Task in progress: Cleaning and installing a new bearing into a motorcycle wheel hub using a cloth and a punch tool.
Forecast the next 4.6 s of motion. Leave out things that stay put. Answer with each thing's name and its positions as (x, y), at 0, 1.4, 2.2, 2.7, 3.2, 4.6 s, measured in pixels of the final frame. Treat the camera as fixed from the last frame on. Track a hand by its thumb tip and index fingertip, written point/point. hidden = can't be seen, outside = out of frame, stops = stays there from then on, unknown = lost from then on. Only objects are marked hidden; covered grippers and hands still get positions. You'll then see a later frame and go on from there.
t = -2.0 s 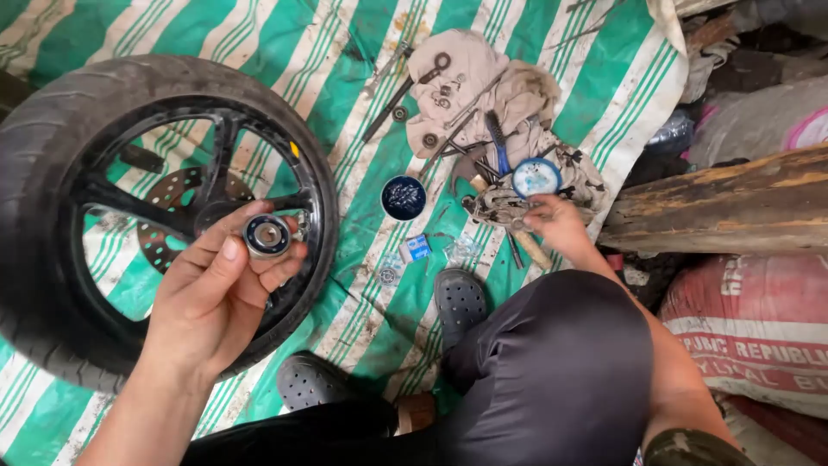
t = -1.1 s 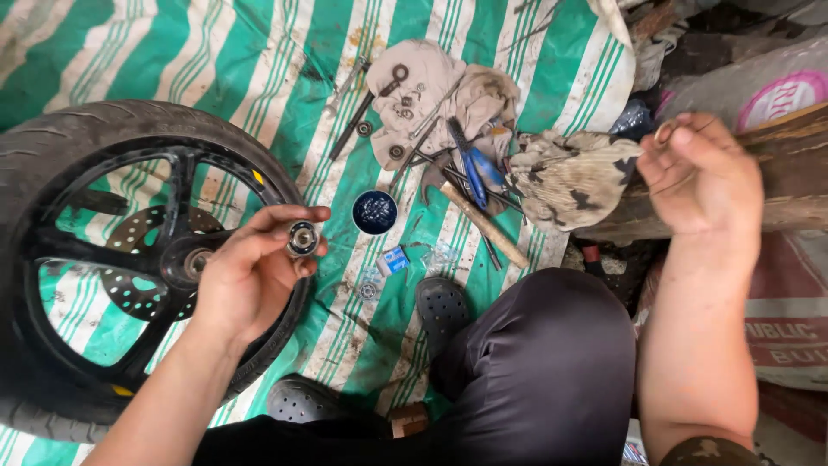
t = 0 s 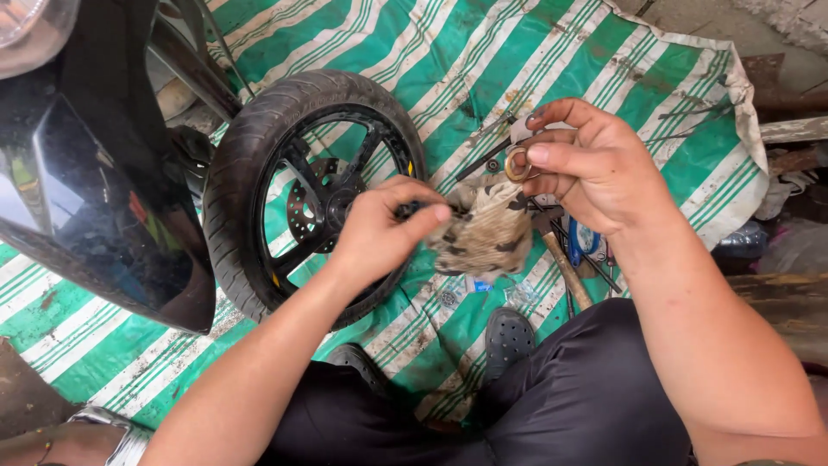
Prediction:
steel ball bearing: (409, 211) (393, 210) (399, 218) stops
brass-colored bearing seal ring: (517, 164) hidden hidden hidden (457, 212) (451, 188)
grease-stained beige rag: (484, 228) (413, 241) (427, 248) (433, 250) (434, 250) (435, 229)
left hand: (442, 215)/(440, 208) (434, 198)/(431, 183) (439, 206)/(439, 204) (433, 203)/(434, 197) (435, 215)/(441, 211) (429, 198)/(433, 195)
right hand: (541, 151)/(538, 123) (448, 192)/(460, 167) (458, 219)/(469, 164) (460, 214)/(475, 175) (471, 215)/(468, 162) (464, 185)/(460, 180)

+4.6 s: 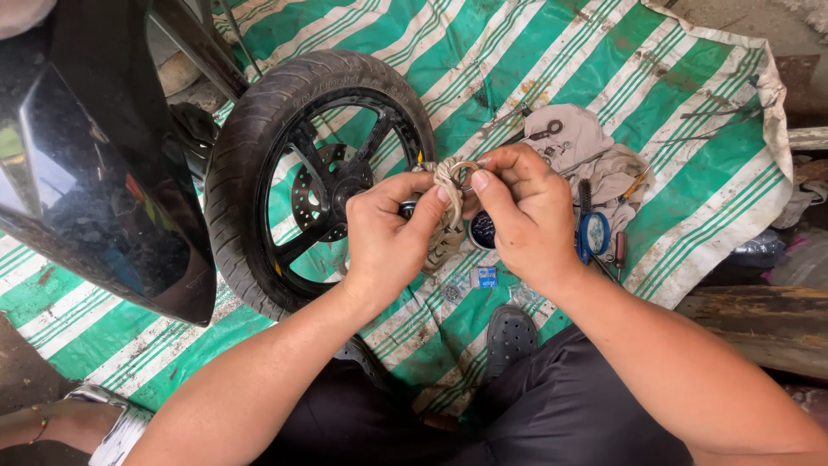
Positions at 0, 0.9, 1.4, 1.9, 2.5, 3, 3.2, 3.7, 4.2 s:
steel ball bearing: (408, 208) (403, 198) (410, 212) (405, 199) (403, 200) (391, 203) (418, 217) (649, 238) (697, 203)
brass-colored bearing seal ring: (466, 176) (458, 171) (465, 194) (461, 174) (462, 182) (499, 166) (535, 161) (819, 165) (827, 201)
grease-stained beige rag: (448, 217) (444, 232) (445, 207) (445, 230) (443, 207) (437, 227) (455, 213) (668, 245) (696, 234)
left hand: (444, 186)/(448, 182) (430, 178)/(438, 176) (443, 197)/(448, 197) (437, 179)/(443, 181) (434, 179)/(440, 180) (432, 193)/(430, 181) (456, 213)/(456, 204) (691, 253)/(695, 238) (750, 201)/(743, 190)
right hand: (480, 174)/(476, 168) (472, 183)/(474, 169) (483, 193)/(473, 194) (477, 179)/(479, 167) (468, 193)/(474, 162) (512, 168)/(514, 147) (546, 163)/(551, 143) outside outside

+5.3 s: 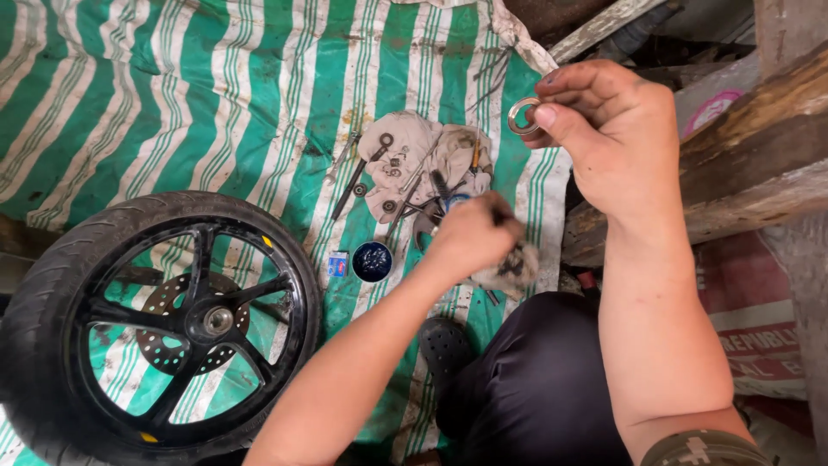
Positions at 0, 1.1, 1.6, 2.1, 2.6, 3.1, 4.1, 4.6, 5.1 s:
steel ball bearing: hidden (159, 311) (177, 314) (197, 307) (245, 297) (275, 290) hidden hidden (122, 377)
brass-colored bearing seal ring: (525, 115) (189, 274) (265, 238) (307, 257) hidden hidden hidden (197, 332) (169, 343)
grease-stained beige rag: (507, 263) (450, 268) (450, 268) (450, 268) (450, 268) (450, 268) (245, 360) (177, 361) (181, 368)
left hand: (509, 226)/(504, 224) (145, 334)/(151, 282) (160, 333)/(168, 280) (182, 326)/(192, 274) (230, 316)/(236, 271) (266, 296)/(280, 265) (198, 379)/(211, 376) (158, 356)/(152, 339) (162, 348)/(166, 343)
right hand: (545, 113)/(547, 93) (204, 259)/(192, 246) (256, 247)/(244, 222) (315, 250)/(286, 234) (454, 177)/(445, 174) (493, 247)/(498, 244) (250, 310)/(249, 300) (211, 322)/(191, 292) (177, 303)/(133, 278)

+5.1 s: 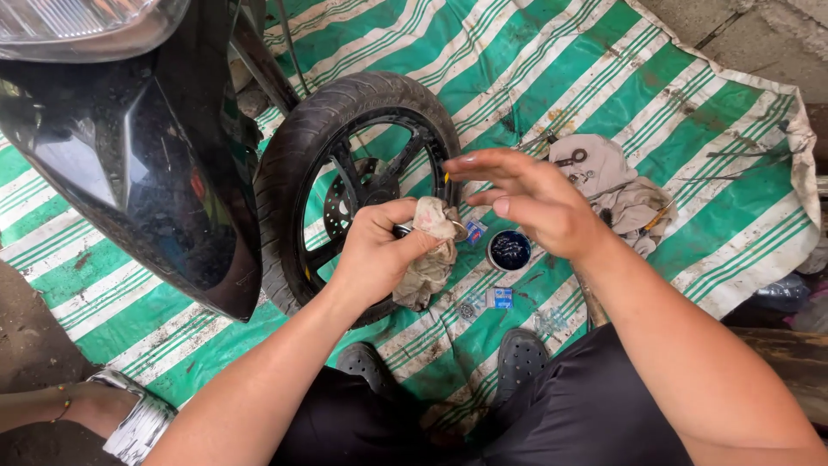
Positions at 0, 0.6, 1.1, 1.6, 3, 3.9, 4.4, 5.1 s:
steel ball bearing: (402, 230) (398, 224) (430, 245) (441, 244) (458, 240) (460, 245) (453, 235) (446, 231)
grease-stained beige rag: (427, 252) (463, 243) (484, 246) (491, 248) (503, 248) (494, 253) (494, 244) (488, 241)
left hand: (451, 231)/(450, 228) (439, 223)/(432, 226) (456, 243)/(464, 246) (469, 237)/(482, 233) (482, 240)/(488, 240) (477, 249)/(485, 248) (478, 237)/(485, 233) (470, 228)/(481, 223)
right hand: (494, 205)/(465, 159) (496, 225)/(479, 197) (494, 242)/(484, 240) (498, 243)/(481, 226) (528, 238)/(511, 241) (520, 247)/(499, 252) (519, 227)/(512, 236) (513, 234)/(492, 231)

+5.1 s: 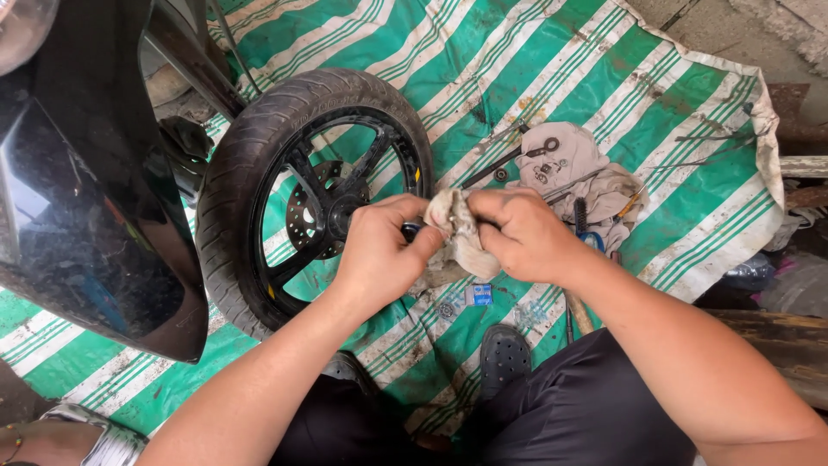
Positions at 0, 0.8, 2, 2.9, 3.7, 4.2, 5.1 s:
steel ball bearing: (410, 229) (415, 225) (419, 236) (404, 222) (526, 227) (538, 224) (551, 220)
brass-colored bearing seal ring: hidden hidden hidden (463, 217) hidden hidden (674, 171)
grease-stained beige rag: (457, 236) (458, 235) (468, 238) (430, 241) (495, 235) (563, 270) (710, 345)
left hand: (434, 225)/(445, 218) (438, 231)/(446, 221) (445, 226)/(453, 227) (451, 215)/(446, 215) (575, 248)/(586, 232) outside (534, 234)/(574, 193)
right hand: (481, 227)/(460, 225) (488, 233)/(468, 225) (469, 229)/(481, 230) (475, 226)/(475, 215) outside unknown

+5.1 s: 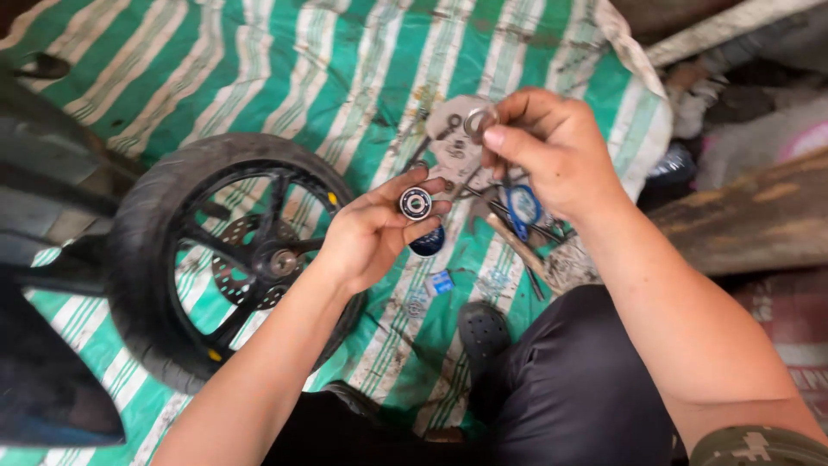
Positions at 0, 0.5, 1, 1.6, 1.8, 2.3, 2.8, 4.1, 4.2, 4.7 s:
steel ball bearing: (415, 203) (299, 231) (296, 229) (302, 227) (305, 227) (309, 229) (321, 222) (325, 214) stops
brass-colored bearing seal ring: (480, 124) (345, 175) (341, 180) (345, 189) (345, 190) (350, 221) (347, 219) (329, 215) stops
left hand: (403, 221)/(429, 171) (294, 254)/(296, 200) (289, 245)/(291, 201) (297, 242)/(299, 199) (300, 245)/(302, 198) (301, 250)/(298, 199) (320, 244)/(309, 195) (317, 233)/(309, 190) (314, 233)/(304, 189) (305, 230)/(301, 209)
right hand: (491, 135)/(496, 123) (361, 171)/(357, 165) (359, 170)/(347, 162) (364, 185)/(358, 178) (365, 185)/(359, 178) (363, 209)/(358, 191) (358, 208)/(358, 195) (346, 204)/(339, 192) (345, 205)/(340, 193) (346, 210)/(344, 199)

